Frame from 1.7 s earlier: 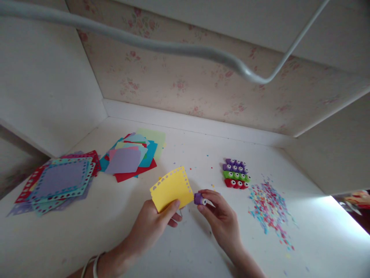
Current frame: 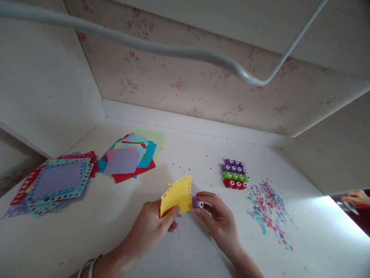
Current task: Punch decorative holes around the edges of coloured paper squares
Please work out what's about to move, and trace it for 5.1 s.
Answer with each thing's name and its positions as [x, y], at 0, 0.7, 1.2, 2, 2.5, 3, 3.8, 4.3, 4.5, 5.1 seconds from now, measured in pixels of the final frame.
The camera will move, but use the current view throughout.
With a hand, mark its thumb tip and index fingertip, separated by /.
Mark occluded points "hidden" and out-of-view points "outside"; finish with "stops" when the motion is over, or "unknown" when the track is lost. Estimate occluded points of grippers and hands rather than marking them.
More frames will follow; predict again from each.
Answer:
yellow paper square: [177, 197] [179, 198] [177, 200] [179, 202] [178, 201] [177, 201] [175, 197] [178, 205] [174, 203] [174, 195]
purple craft punch: [197, 202] [195, 203] [195, 203] [196, 202] [196, 203] [195, 203] [192, 207] [187, 212] [185, 213] [191, 204]
left hand: [179, 207]/[178, 217] [178, 207]/[179, 215] [180, 212]/[181, 218] [182, 214]/[181, 223] [181, 214]/[182, 219] [182, 216]/[183, 216] [179, 213]/[181, 214] [185, 220]/[181, 206] [185, 235]/[169, 190] [169, 207]/[176, 199]
right hand: [197, 209]/[196, 200] [196, 210]/[194, 202] [197, 210]/[195, 201] [197, 209]/[196, 201] [199, 208]/[197, 199] [197, 207]/[196, 199] [194, 213]/[191, 206] [190, 218]/[184, 210] [189, 219]/[183, 211] [196, 209]/[192, 202]

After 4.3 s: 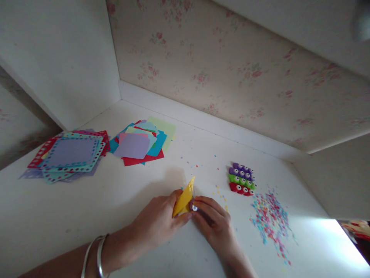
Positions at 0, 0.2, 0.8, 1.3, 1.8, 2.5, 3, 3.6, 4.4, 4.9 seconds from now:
yellow paper square: [184, 198] [180, 196] [181, 188] [183, 185] [183, 184] [184, 185] [184, 186] [183, 185] [181, 198] [178, 202]
purple craft punch: [193, 206] [191, 207] [197, 199] [201, 196] [201, 196] [199, 197] [199, 198] [197, 198] [195, 198] [194, 198]
left hand: [191, 214]/[187, 200] [189, 228]/[176, 182] [175, 199]/[183, 192] [183, 197]/[185, 191] [181, 197]/[185, 190] [181, 198]/[187, 193] [181, 198]/[187, 193] [182, 198]/[187, 192] [186, 223]/[189, 195] [188, 228]/[192, 217]
right hand: [195, 213]/[191, 204] [194, 214]/[189, 204] [202, 205]/[199, 198] [205, 201]/[202, 194] [205, 203]/[203, 196] [204, 203]/[201, 197] [203, 204]/[200, 198] [202, 205]/[199, 198] [199, 207]/[194, 199] [200, 207]/[194, 200]

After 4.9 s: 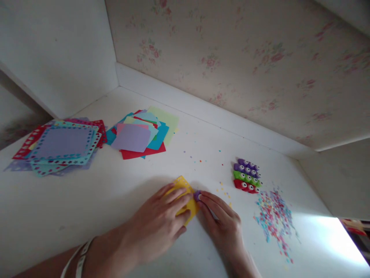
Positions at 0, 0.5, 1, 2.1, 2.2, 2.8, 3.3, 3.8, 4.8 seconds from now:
yellow paper square: [181, 200] [182, 199] [181, 198] [181, 199] [181, 198] [181, 199] [181, 199] [181, 201] [191, 193]
purple craft punch: [198, 195] [199, 196] [199, 196] [199, 196] [199, 196] [200, 197] [199, 197] [199, 198] [227, 185]
left hand: [191, 229]/[196, 217] [190, 227]/[195, 206] [189, 225]/[192, 205] [189, 227]/[192, 206] [189, 228]/[192, 206] [188, 226]/[193, 206] [189, 228]/[194, 205] [189, 228]/[193, 207] [184, 209]/[193, 208]
right hand: [204, 206]/[198, 198] [205, 207]/[200, 199] [205, 206]/[200, 199] [206, 206]/[200, 199] [207, 205]/[199, 199] [206, 207]/[201, 199] [210, 211]/[201, 203] [206, 201]/[199, 201] [230, 190]/[228, 183]

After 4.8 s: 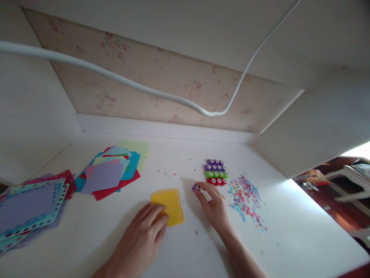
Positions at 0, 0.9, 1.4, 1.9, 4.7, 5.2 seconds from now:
purple craft punch: [196, 188] [206, 161] stops
left hand: [162, 223]/[171, 220] [162, 227]/[174, 223] [161, 213]/[170, 210] [133, 225]/[138, 214] unknown
right hand: [197, 191]/[195, 186] [209, 160]/[203, 156] [203, 181]/[197, 180] [190, 206]/[201, 225] [196, 227]/[200, 253] [195, 228]/[202, 254]

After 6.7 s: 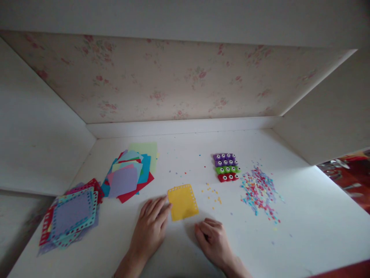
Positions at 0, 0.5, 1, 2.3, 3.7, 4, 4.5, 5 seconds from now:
yellow paper square: [183, 202] [183, 202] [183, 202] [183, 202] [196, 201] [203, 192] [210, 184] [212, 180]
purple craft punch: [216, 156] [216, 156] [217, 157] [175, 138] stops
block of purple, green and red craft punches: [226, 167] [226, 167] [226, 167] [182, 145] stops
red craft punch: [235, 176] [235, 176] [235, 177] [188, 153] [189, 154] stops
left hand: [164, 214]/[173, 206] [201, 207]/[198, 188] [228, 183]/[216, 161] [182, 157]/[176, 141] [171, 209]/[185, 199] [174, 208]/[182, 199] [186, 167]/[189, 164] [189, 156]/[193, 156]
right hand: [195, 225]/[202, 245] [261, 172]/[253, 174] [240, 155]/[235, 152] [193, 133]/[189, 133] [201, 199]/[198, 187] [208, 193]/[211, 180] [214, 187]/[212, 181] [216, 184]/[214, 179]

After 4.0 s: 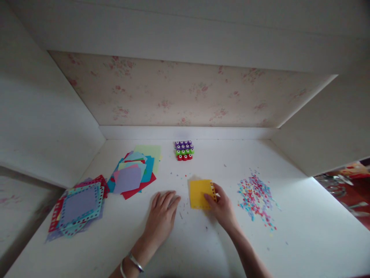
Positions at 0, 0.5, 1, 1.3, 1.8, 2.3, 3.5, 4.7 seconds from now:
yellow paper square: [202, 194] [209, 187] [211, 183] [211, 184] [194, 194] [193, 193] [193, 193] [190, 193]
red craft punch: [190, 157] [190, 157] [192, 157] [192, 171] [172, 196] [172, 196] [175, 202] [179, 205]
left hand: [174, 206]/[182, 198] [187, 169]/[190, 166] [190, 159]/[193, 160] [190, 173]/[193, 174] [170, 202]/[173, 190] [172, 198]/[173, 192] [173, 206]/[180, 199] [178, 210]/[180, 199]
right hand: [206, 194]/[209, 182] [212, 188]/[211, 184] [214, 186]/[213, 182] [216, 187]/[214, 183] [198, 197]/[197, 191] [199, 195]/[197, 190] [200, 195]/[197, 191] [194, 199]/[191, 191]

